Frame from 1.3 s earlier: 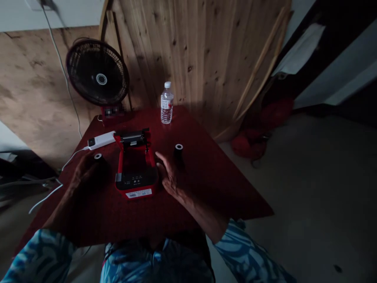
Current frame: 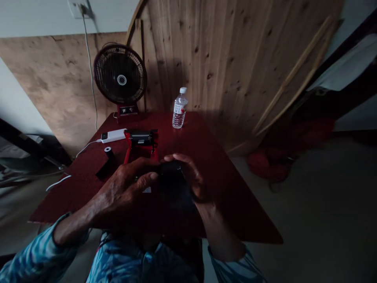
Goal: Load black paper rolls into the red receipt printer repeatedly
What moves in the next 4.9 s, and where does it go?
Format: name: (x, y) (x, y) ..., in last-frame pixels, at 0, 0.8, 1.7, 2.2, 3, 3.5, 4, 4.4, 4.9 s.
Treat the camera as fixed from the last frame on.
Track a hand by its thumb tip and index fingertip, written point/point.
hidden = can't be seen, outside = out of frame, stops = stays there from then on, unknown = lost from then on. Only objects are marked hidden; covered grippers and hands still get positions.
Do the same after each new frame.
black paper roll: (169, 169) (144, 168) (142, 170) (141, 164) (141, 158) (140, 157) (139, 159) (137, 159) hidden
red receipt printer with black lid: (141, 154) (141, 154) (141, 154) (141, 154) (141, 154) (141, 154) (141, 154) (137, 161) (136, 164)
left hand: (156, 174)/(160, 169) (140, 176)/(147, 166) (155, 177)/(156, 169) unknown
right hand: (180, 174)/(175, 157) (169, 164)/(167, 154) (157, 181)/(155, 171) (179, 157)/(175, 152) (174, 157)/(170, 154) (173, 159)/(169, 155) (172, 158)/(169, 155) (154, 128)/(150, 127) (155, 165)/(146, 166)

